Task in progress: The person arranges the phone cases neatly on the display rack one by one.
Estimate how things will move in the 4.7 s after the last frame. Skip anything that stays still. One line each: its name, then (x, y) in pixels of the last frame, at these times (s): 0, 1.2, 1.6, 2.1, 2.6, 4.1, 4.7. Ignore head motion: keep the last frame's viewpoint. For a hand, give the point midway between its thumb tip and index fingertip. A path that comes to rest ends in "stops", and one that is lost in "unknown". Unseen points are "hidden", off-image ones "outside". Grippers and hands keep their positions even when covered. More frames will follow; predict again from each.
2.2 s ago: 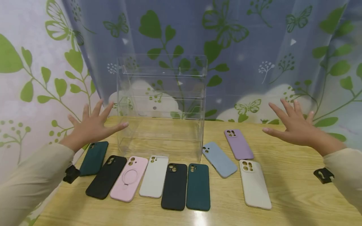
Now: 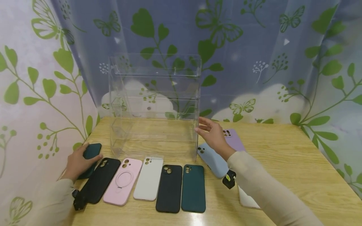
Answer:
dark teal phone case: (89, 159) (86, 151) (84, 133) (93, 106) (107, 75) (130, 31) (135, 44)
left hand: (100, 147) (94, 137) (92, 121) (100, 95) (111, 64) (129, 19) (136, 33)

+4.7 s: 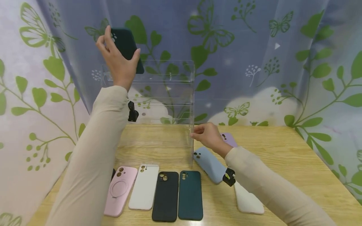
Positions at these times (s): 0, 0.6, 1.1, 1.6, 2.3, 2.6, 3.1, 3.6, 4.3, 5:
dark teal phone case: (127, 50) (130, 57) (132, 56) (127, 57) stops
black phone case: (114, 173) (114, 173) (114, 173) (114, 173) (114, 173) (114, 173) (114, 173) (114, 173) (95, 190) (93, 192)
left hand: (128, 39) (131, 45) (138, 58) (134, 60) (133, 55) (125, 61) (112, 95) (102, 138) (110, 175) (107, 176)

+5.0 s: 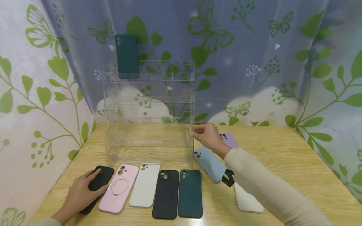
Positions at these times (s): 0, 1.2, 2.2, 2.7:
black phone case: (95, 189) (90, 141) (113, 57) (138, 33)
left hand: (109, 174) (104, 125) (120, 45) (139, 22)

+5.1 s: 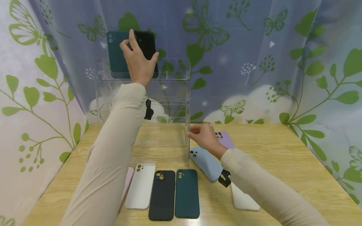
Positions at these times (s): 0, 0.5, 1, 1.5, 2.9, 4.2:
pink phone case with ring: (127, 186) (127, 186) (127, 186) (127, 186) (127, 186) (114, 192)
left hand: (147, 43) (149, 46) (154, 59) (156, 59) (122, 109) (128, 177)

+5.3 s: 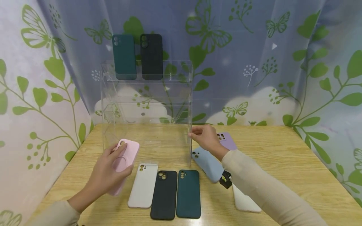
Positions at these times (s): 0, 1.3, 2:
pink phone case with ring: (122, 166) (148, 62) (157, 26)
left hand: (132, 153) (153, 48) (161, 8)

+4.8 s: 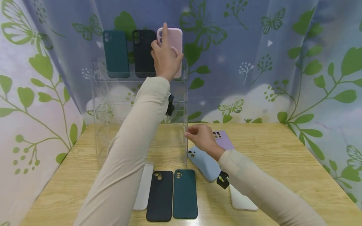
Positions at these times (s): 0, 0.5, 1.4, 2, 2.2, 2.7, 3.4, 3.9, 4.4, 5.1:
white phone case: (144, 187) (144, 187) (144, 187) (144, 187) (144, 187) (144, 187) (144, 187) (144, 187) (134, 191) (132, 198)
left hand: (174, 42) (171, 47) (169, 54) (170, 59) (171, 61) (166, 69) (144, 140) (149, 175) (149, 184) (148, 178)

